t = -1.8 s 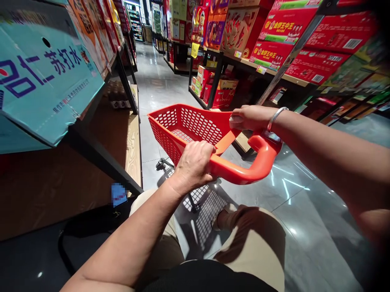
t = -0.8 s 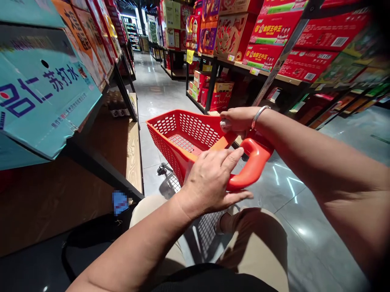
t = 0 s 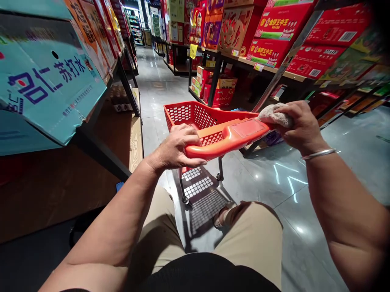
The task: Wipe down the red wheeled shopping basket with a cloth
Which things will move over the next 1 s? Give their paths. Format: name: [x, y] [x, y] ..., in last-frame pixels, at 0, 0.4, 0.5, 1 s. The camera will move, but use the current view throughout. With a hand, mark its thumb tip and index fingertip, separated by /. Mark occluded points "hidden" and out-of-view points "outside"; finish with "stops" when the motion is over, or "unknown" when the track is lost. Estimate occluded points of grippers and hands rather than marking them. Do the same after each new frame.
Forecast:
off-white cloth: [274, 116] [242, 129] [229, 131] [284, 131]
left hand: [206, 163]/[198, 150] [209, 145]/[212, 120] [212, 144]/[214, 118] [208, 139]/[203, 119]
right hand: [268, 124]/[272, 115] [235, 147]/[232, 141] [223, 153]/[219, 150] [276, 139]/[280, 132]

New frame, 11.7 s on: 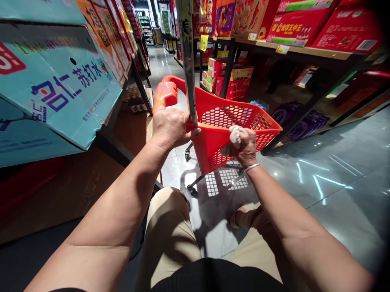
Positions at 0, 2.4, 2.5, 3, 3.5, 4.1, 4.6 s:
off-white cloth: [236, 135] [233, 157] [218, 169] [217, 155] [216, 131] [251, 130] [226, 136]
left hand: [203, 129]/[187, 125] [197, 130]/[184, 126] [196, 130]/[185, 126] [195, 132]/[183, 129] [197, 130]/[182, 130] [191, 122]/[179, 112] [208, 134]/[206, 136]
right hand: [228, 141]/[232, 133] [225, 160]/[233, 154] [216, 167]/[222, 164] unknown

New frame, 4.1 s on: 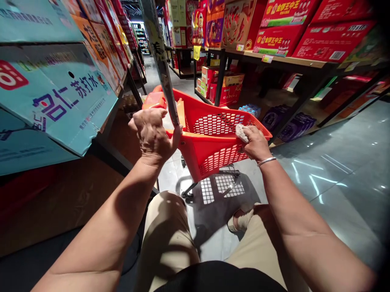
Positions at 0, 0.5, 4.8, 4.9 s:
red wheeled shopping basket: [212, 136] [207, 136] [199, 133] [200, 133]
off-white cloth: [242, 133] [217, 139] [250, 139] [246, 143]
left hand: [183, 128]/[172, 118] [201, 138]/[200, 140] [192, 133]/[188, 131] [195, 135]/[192, 132]
right hand: [243, 142]/[239, 132] [221, 149]/[213, 137] [247, 145]/[244, 143] [245, 147]/[239, 145]

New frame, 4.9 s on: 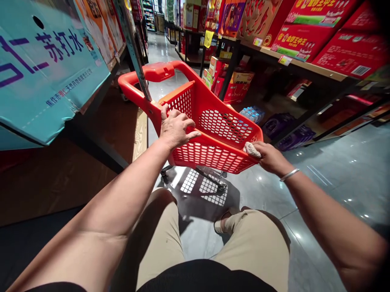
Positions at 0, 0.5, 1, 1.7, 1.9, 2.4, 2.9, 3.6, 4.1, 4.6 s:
red wheeled shopping basket: [204, 131] [200, 130] [199, 131] [196, 133] [194, 132] stops
off-white cloth: [252, 150] [234, 173] [228, 164] [234, 167] [248, 165] [233, 170] [242, 150] [245, 144] [226, 171] [218, 184]
left hand: [199, 133]/[195, 129] [223, 149]/[221, 148] [226, 149]/[223, 149] [219, 154]/[211, 152] [215, 156]/[206, 151] [228, 183]/[223, 170] [228, 174]/[215, 169] [213, 173]/[206, 164] [216, 172]/[213, 174] [223, 175]/[212, 172]
right hand: [251, 155]/[244, 150] [225, 180]/[218, 179] [226, 172]/[220, 170] [236, 174]/[230, 173] [247, 172]/[241, 165] [234, 176]/[226, 169] [246, 151]/[239, 154] [246, 149]/[239, 143] [217, 177]/[224, 171] [217, 178]/[220, 174]

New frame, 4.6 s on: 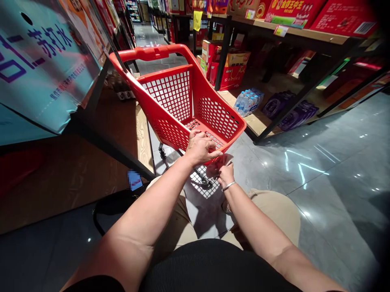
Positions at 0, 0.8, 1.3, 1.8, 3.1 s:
off-white cloth: [219, 165] [239, 148] [228, 142] [216, 136] [219, 115]
left hand: [222, 153]/[212, 153] [217, 153]/[208, 154] [215, 154]/[205, 155] [210, 155]/[200, 155] [203, 143]/[203, 139]
right hand: [217, 159]/[221, 156] [234, 142]/[238, 143] unknown

